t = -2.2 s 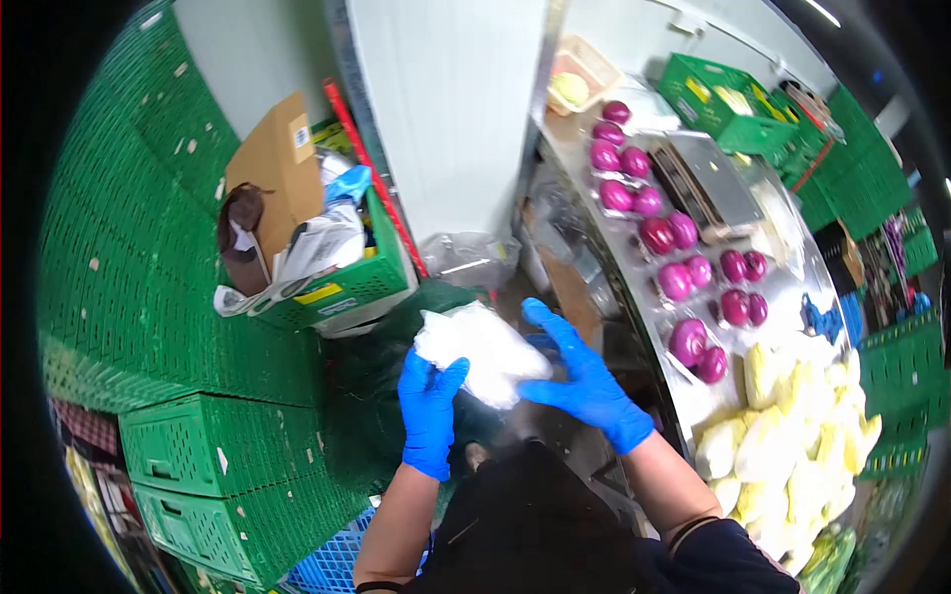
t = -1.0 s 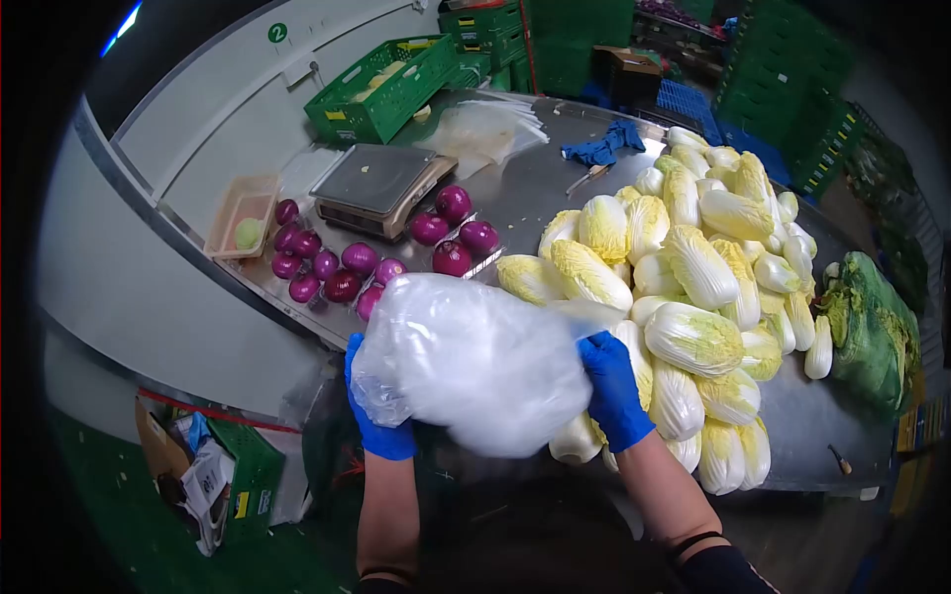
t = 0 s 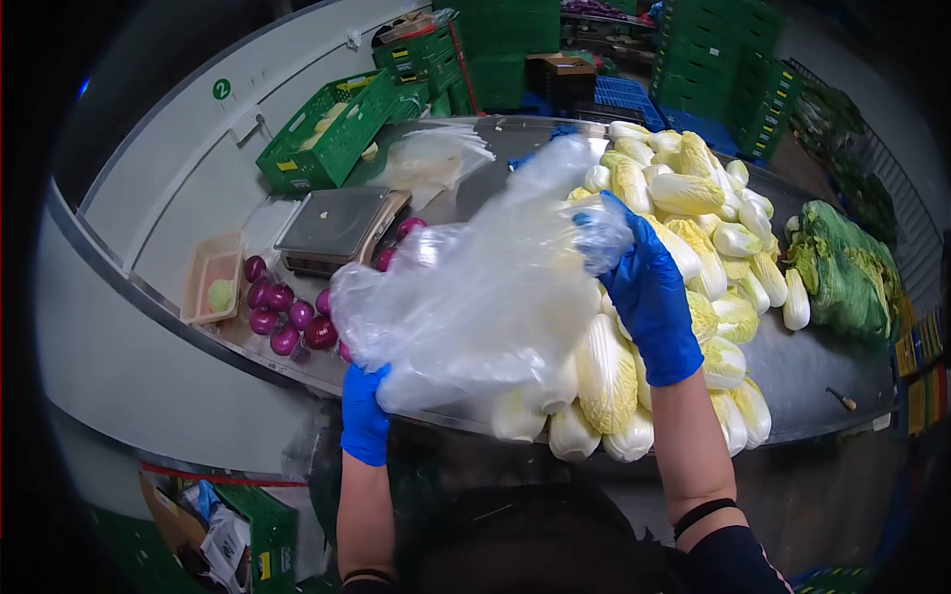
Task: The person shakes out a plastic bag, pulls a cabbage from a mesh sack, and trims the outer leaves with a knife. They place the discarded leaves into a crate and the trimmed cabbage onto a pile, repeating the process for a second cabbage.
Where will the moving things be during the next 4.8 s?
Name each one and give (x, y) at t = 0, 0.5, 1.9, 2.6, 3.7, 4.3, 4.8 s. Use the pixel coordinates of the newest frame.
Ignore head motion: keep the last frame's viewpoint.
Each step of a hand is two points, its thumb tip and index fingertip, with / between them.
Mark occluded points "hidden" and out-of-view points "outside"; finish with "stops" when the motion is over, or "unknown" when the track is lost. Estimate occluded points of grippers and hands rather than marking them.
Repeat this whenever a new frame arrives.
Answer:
clear plastic bag: (473, 297) (498, 251) (777, 382) (860, 433) (859, 398) (589, 196) (515, 189)
left hand: (388, 370)/(382, 340) (394, 349)/(384, 317) (703, 241)/(720, 242) (837, 448)/(860, 381) (795, 316)/(793, 322) (606, 233)/(618, 205) (502, 219)/(510, 168)
right hand: (639, 222)/(611, 205) (597, 274)/(594, 252) (915, 379)/(911, 363) (931, 381)/(932, 356) unknown

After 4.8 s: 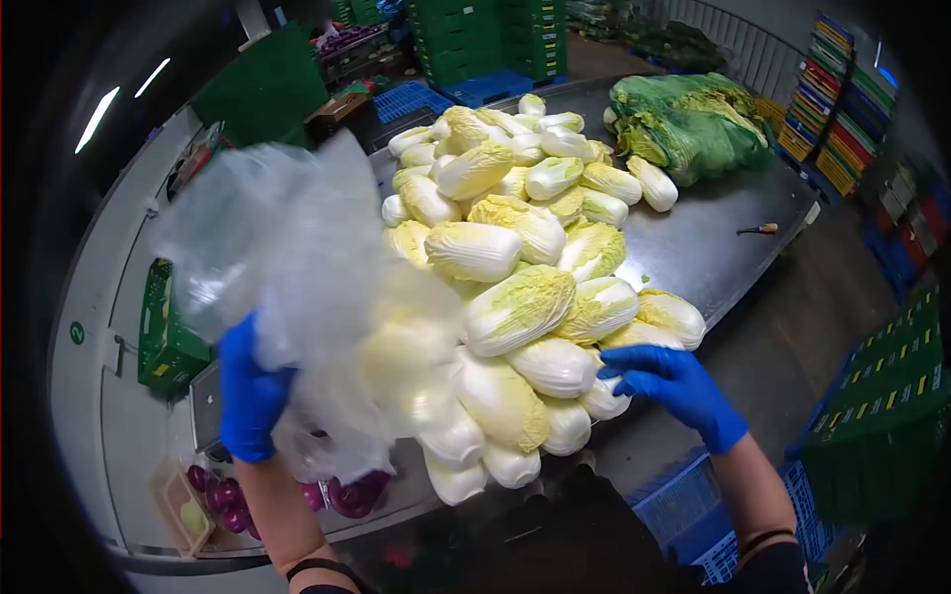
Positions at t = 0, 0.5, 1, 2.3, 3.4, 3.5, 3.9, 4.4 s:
clear plastic bag: (305, 297) (479, 285) (530, 224) stops
curved knife with wooden handle: (758, 230) (758, 230) (758, 230) (765, 130) (759, 139) (777, 140) (791, 152) hidden
napa cabbage: hidden hidden (732, 119) (732, 119) (758, 126) (770, 131) (793, 166) (784, 161)
left hand: (289, 357)/(264, 308) (552, 252)/(496, 141) (782, 236)/(774, 205) (754, 148)/(741, 136) (789, 137)/(781, 121) (804, 149)/(793, 136) (822, 177)/(809, 173) (792, 158)/(772, 143)
right hand: (626, 380)/(608, 357) (782, 371)/(770, 360) (816, 315)/(810, 303) (777, 143)/(770, 141) (772, 152)/(768, 154) (787, 150)/(775, 140) (796, 155)/(787, 149) (804, 163)/(799, 163)

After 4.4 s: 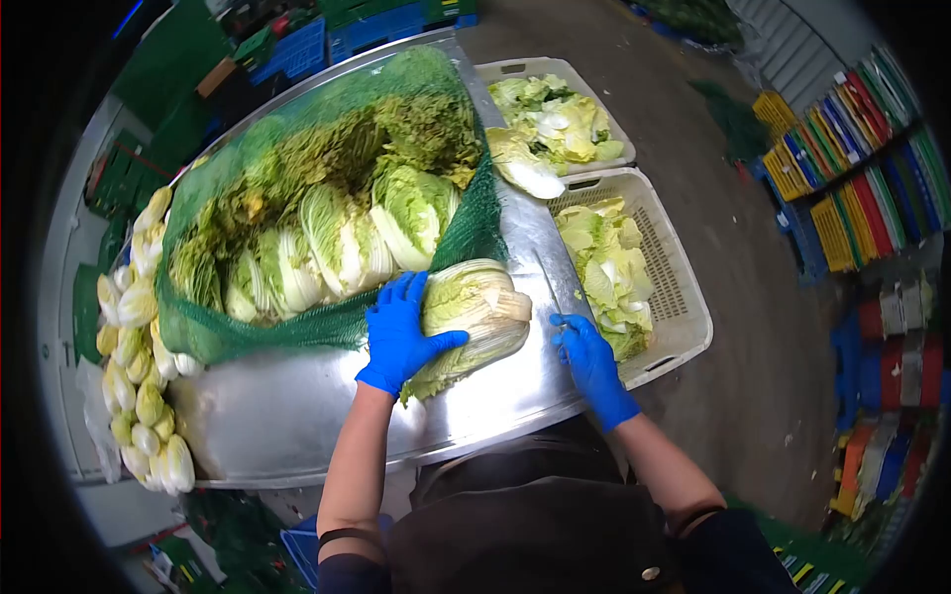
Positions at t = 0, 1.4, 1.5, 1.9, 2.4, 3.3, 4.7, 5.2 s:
curved knife with wooden handle: hidden (562, 368) (556, 374) (549, 362) (540, 347) (531, 335) (532, 316) (550, 323)
napa cabbage: (461, 324) (463, 323) (463, 323) (449, 322) (461, 324) (456, 321) (481, 327) (487, 327)
left hand: (464, 337)/(422, 277) (472, 356)/(461, 325) (471, 357)/(461, 328) (590, 285)/(600, 260) (454, 344)/(410, 295) (453, 331)/(416, 291) (462, 371)/(417, 321) (484, 342)/(419, 302)
right hand: (556, 339)/(559, 324) (562, 376)/(563, 360) (570, 398)/(569, 381) (535, 384)/(538, 362) (531, 350)/(538, 345) (521, 342)/(534, 344) (532, 341)/(538, 306) (550, 344)/(546, 290)

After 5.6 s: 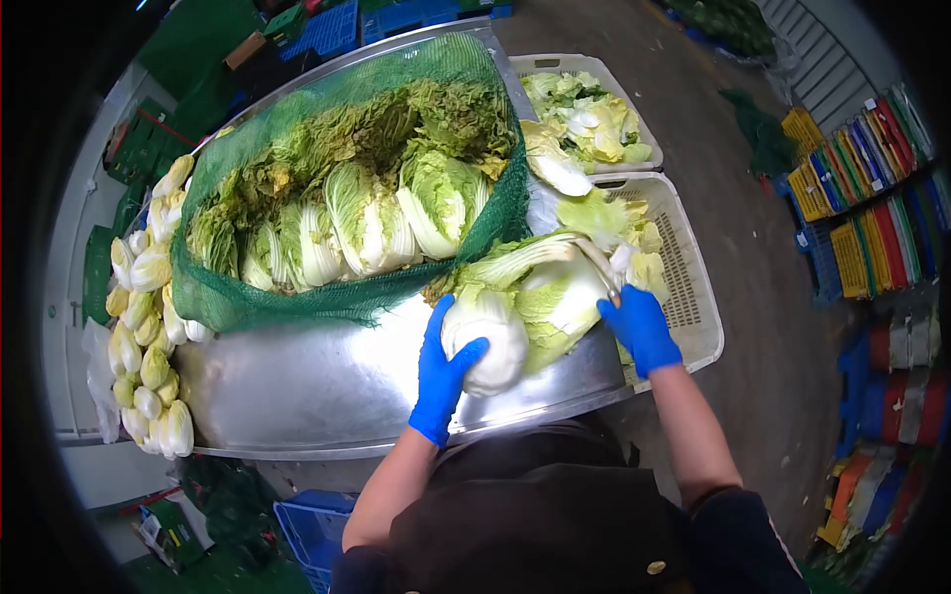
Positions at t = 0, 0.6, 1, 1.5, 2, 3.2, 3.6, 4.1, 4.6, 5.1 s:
curved knife with wooden handle: (600, 278) (524, 311) (526, 310) (529, 289) (501, 277) (499, 259) (574, 232) (507, 283) (519, 291) (533, 299)
napa cabbage: (484, 336) (476, 318) (484, 326) (491, 313) (486, 325) (483, 322) (485, 342) (469, 397) (427, 400) (483, 386)
bunch of outer cabbage leaves: (547, 290) (566, 269) (566, 269) (566, 269) (566, 269) (566, 269) (566, 269) (557, 272) (592, 236) (628, 239)
left hand: (484, 342)/(449, 300) (428, 291)/(419, 276) (472, 278)/(439, 228) (521, 349)/(467, 282) (518, 365)/(471, 287) (440, 369)/(417, 338) (512, 371)/(461, 303) (461, 449)/(390, 336) (365, 433)/(345, 358) (483, 463)/(397, 294)
right hand: (603, 307)/(611, 297) (490, 337)/(516, 282) (493, 348)/(524, 281) (506, 323)/(508, 270) (485, 302)/(484, 278) (491, 304)/(485, 278) (537, 274)/(541, 269) (511, 309)/(521, 266) (649, 258)/(649, 231) (527, 340)/(499, 335)

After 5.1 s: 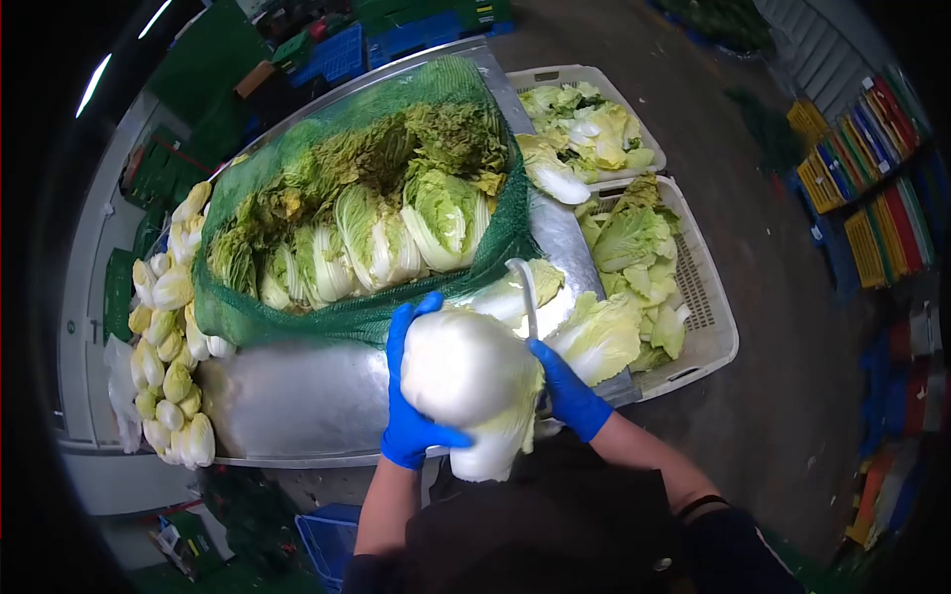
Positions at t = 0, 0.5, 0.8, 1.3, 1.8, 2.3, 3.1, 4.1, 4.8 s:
curved knife with wooden handle: (530, 304) (558, 345) (547, 360) (544, 352) (582, 372) (515, 318) (511, 314) (567, 310) (509, 320)
napa cabbage: (468, 380) (508, 344) (508, 343) (509, 341) (500, 333) (501, 361) (510, 364) (504, 358) (482, 360)
left hand: (467, 453)/(391, 299) (534, 368)/(491, 304) (530, 364)/(491, 303) (526, 364)/(491, 303) (520, 357)/(484, 299) (518, 385)/(491, 329) (483, 343)/(496, 329) (533, 377)/(483, 322) (509, 373)/(455, 336)
right hand: (524, 343)/(500, 341) (558, 360)/(564, 352) (547, 369)/(554, 367) (544, 366)/(554, 365) (583, 390)/(592, 387) (517, 369)/(516, 323) (519, 364)/(519, 325) (552, 318)/(554, 310) (501, 348)/(499, 322)

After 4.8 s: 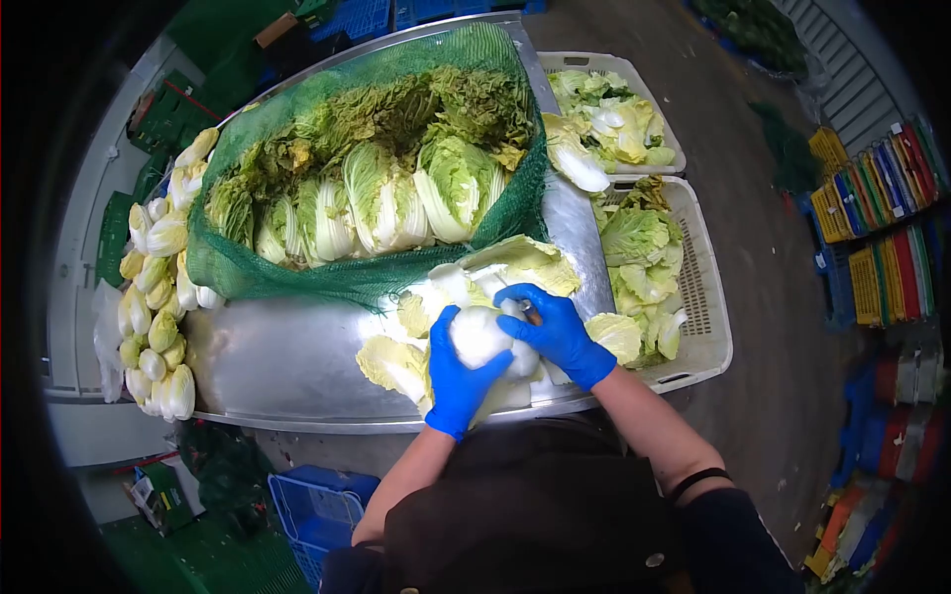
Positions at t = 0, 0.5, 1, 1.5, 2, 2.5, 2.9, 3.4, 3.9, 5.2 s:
curved knife with wooden handle: (514, 301) (532, 243) (490, 286) (550, 282) (465, 341) (531, 278) (487, 307) (524, 293) (498, 300) (502, 307)
napa cabbage: (481, 340) (432, 318) (434, 327) (454, 367) (467, 385) (430, 366) (461, 356) (446, 367) (467, 354) (459, 364)
left hand: (508, 357)/(456, 311) (346, 378)/(347, 248) (377, 336)/(406, 292) (413, 364)/(433, 316) (463, 394)/(445, 330) (371, 348)/(415, 320) (445, 350)/(433, 305) (386, 351)/(452, 314) (460, 362)/(449, 313) (410, 378)/(441, 327)
right hand: (502, 329)/(503, 303) (524, 327)/(516, 270) (482, 344)/(482, 296) (531, 290)/(540, 266) (479, 381)/(495, 318) (536, 319)/(551, 291) (485, 346)/(492, 308) (525, 328)/(545, 293) (504, 332)/(514, 306) (495, 386)/(498, 330)

